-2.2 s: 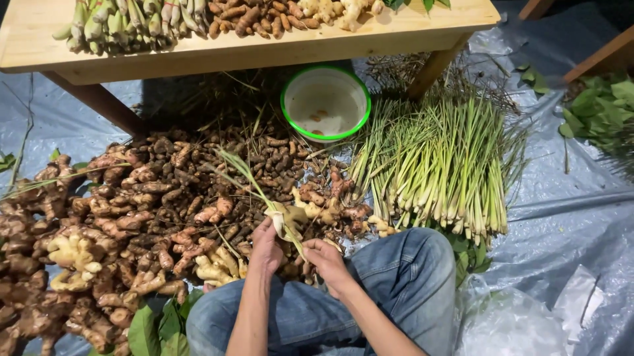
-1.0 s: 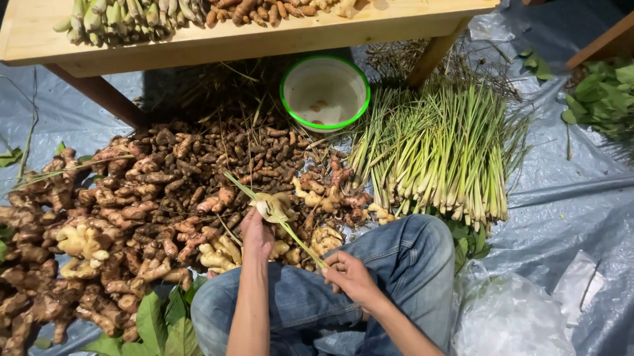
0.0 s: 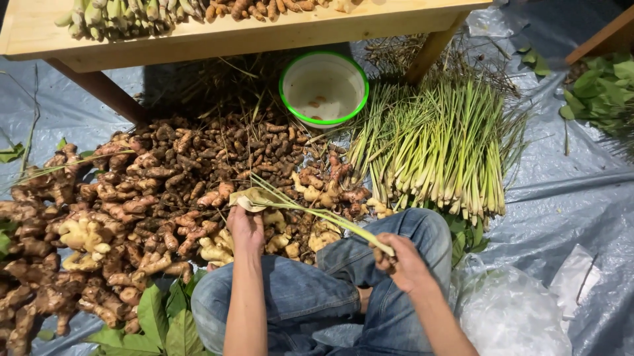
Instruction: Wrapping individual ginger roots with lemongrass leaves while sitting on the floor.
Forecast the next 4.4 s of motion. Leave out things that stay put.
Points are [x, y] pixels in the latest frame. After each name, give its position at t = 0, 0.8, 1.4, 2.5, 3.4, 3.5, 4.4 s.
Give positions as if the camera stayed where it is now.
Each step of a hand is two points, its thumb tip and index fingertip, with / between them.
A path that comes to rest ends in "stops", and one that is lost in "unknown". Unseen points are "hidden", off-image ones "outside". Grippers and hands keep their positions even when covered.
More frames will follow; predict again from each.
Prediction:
stained beige cloth: [255, 200] [305, 211] [324, 202] [343, 199] [311, 163] [307, 155] [254, 125]
single lemongrass stalk: [327, 217] [293, 178] [302, 172] [313, 171] [323, 196] [320, 190] [329, 196]
left hand: [243, 201]/[243, 200] [307, 216]/[310, 215] [321, 207]/[326, 206] [329, 201]/[337, 201] [292, 146]/[314, 153] [289, 139]/[305, 147] [222, 101]/[243, 102]
right hand: [379, 237]/[372, 244] [321, 228]/[318, 223] [335, 227]/[331, 226] [346, 230]/[342, 228] [354, 247]/[348, 244] [353, 244]/[347, 241] [365, 231]/[358, 227]

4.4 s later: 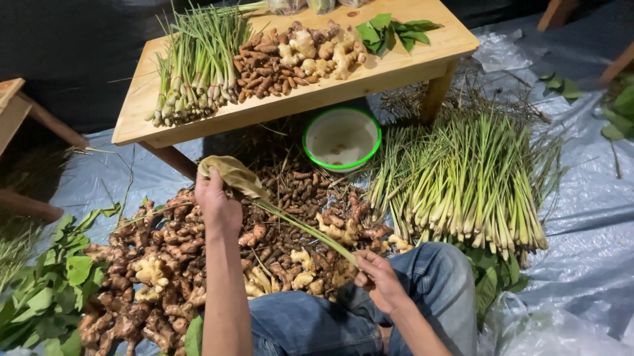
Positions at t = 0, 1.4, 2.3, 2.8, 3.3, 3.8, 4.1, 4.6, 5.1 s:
stained beige cloth: [231, 175] [211, 170] [253, 199] [263, 217] [302, 251] [338, 285] [357, 284] [368, 273] [351, 257]
single lemongrass stalk: [302, 226] [177, 43] [188, 49] [188, 49] hidden hidden hidden hidden hidden
left hand: [206, 160]/[221, 159] [206, 179]/[208, 162] [242, 204]/[249, 196] [258, 210]/[263, 201] [288, 248]/[292, 240] [326, 253]/[335, 238] [340, 249]/[349, 236] [358, 270]/[362, 264] [339, 247]/[342, 238]
right hand: [357, 260]/[351, 257] [195, 79]/[196, 65] [217, 86]/[217, 86] [209, 122]/[212, 127] [305, 240]/[305, 245] [333, 282]/[335, 287] [346, 273]/[341, 271] [365, 260]/[357, 255] [364, 259]/[357, 250]

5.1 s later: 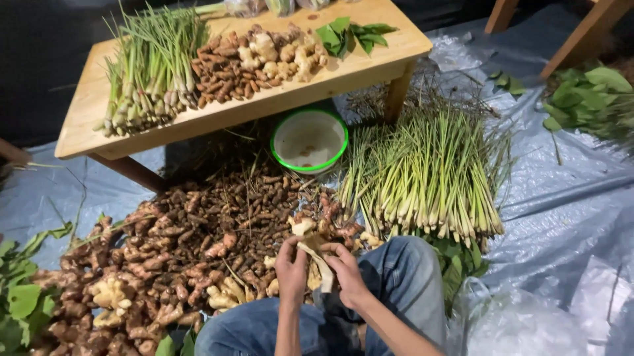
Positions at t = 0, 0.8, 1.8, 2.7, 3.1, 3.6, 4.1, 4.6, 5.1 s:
stained beige cloth: [316, 257] [328, 258] [329, 240] [330, 239] [329, 234] [314, 243] [309, 257] [323, 220] [320, 223]
left hand: [303, 248]/[306, 239] [339, 261]/[338, 231] [355, 267]/[343, 238] [341, 257]/[338, 243] [338, 260]/[338, 246] [343, 258]/[337, 237] [346, 261]/[336, 251] [318, 259]/[317, 245] [250, 252]/[257, 247]
right hand: [328, 259]/[321, 250] [331, 254]/[322, 251] [323, 246]/[322, 242] [341, 244]/[338, 241] [349, 237]/[339, 233] [347, 242]/[339, 237] [339, 236]/[329, 235] [352, 201]/[324, 200] [348, 205]/[320, 201]

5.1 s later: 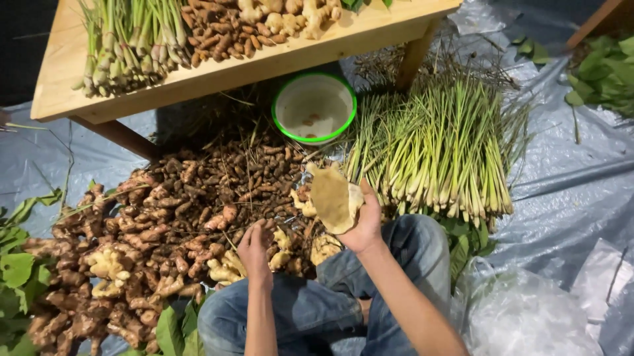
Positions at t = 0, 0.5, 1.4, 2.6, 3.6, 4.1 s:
stained beige cloth: [333, 198] [317, 233] [290, 232] [286, 238] stops
left hand: [256, 226]/[263, 221] [251, 227]/[258, 222] [263, 219]/[278, 228] stops
right hand: [364, 178]/[332, 173] [333, 214]/[312, 213] [304, 218]/[296, 221] [373, 182]/[380, 172] [398, 174]/[438, 158] [395, 174]/[429, 152]

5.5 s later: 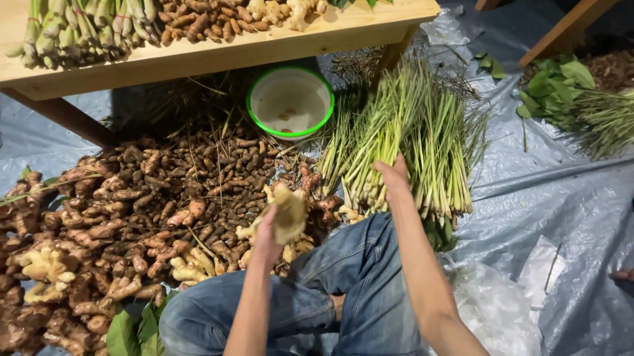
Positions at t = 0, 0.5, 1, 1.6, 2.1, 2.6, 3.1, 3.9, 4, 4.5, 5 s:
stained beige cloth: [285, 215] [316, 190] [249, 232] [191, 240] [215, 225] [218, 223] [219, 217] [238, 204] [232, 205] [242, 222] [272, 236]
bunch of lemongrass stalks: [392, 133] [349, 123] [249, 150] [211, 169] [219, 182] stops
single lemongrass stalk: hidden hidden hidden hidden hidden hidden hidden hidden [248, 184] [260, 180] [277, 122]
left hand: [276, 190]/[287, 191] [339, 177]/[336, 194] [254, 218]/[259, 214] [191, 223]/[217, 236] [223, 206]/[230, 226] [232, 203]/[240, 226] [233, 206]/[239, 227] [259, 212]/[250, 204] [258, 196]/[245, 194] [226, 211]/[235, 211] [255, 223]/[267, 221]
right hand: [374, 166]/[395, 154] [327, 186]/[355, 161] [254, 230]/[274, 182] [240, 222]/[239, 180] [293, 166]/[296, 155] [292, 162]/[295, 162] [258, 177]/[265, 166] [268, 199]/[267, 190] [279, 198]/[275, 190] [307, 191]/[303, 190] [370, 166]/[360, 160]

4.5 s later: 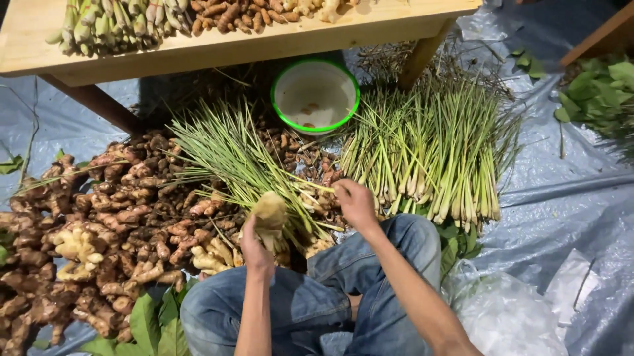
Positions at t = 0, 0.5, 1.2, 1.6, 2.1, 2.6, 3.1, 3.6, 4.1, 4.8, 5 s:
stained beige cloth: [268, 217] [297, 232] [306, 231] [303, 238] [299, 235] [316, 217] [303, 221] [315, 209] [301, 222] [310, 218] [309, 217]
single lemongrass stalk: [287, 175] [314, 119] [284, 174] [267, 185] [256, 182] [268, 155] [251, 160] [270, 148] [243, 175] [256, 188] [246, 189]
left hand: [254, 206]/[262, 205] [282, 219]/[292, 217] [282, 223]/[306, 213] [304, 258]/[305, 218] [300, 254]/[293, 225] [312, 217]/[302, 206] [280, 209]/[284, 206] [297, 215]/[302, 211] [270, 201]/[284, 199] [301, 204]/[295, 201] [289, 201]/[299, 202]
right hand: [333, 189]/[330, 187] [409, 169]/[399, 163] [315, 230]/[313, 228] [320, 228]/[316, 218] [328, 223]/[320, 221] [317, 232]/[314, 228] [303, 239]/[306, 245] [310, 227]/[307, 231] [316, 241]/[317, 244] [315, 231]/[318, 238] [319, 234]/[320, 242]

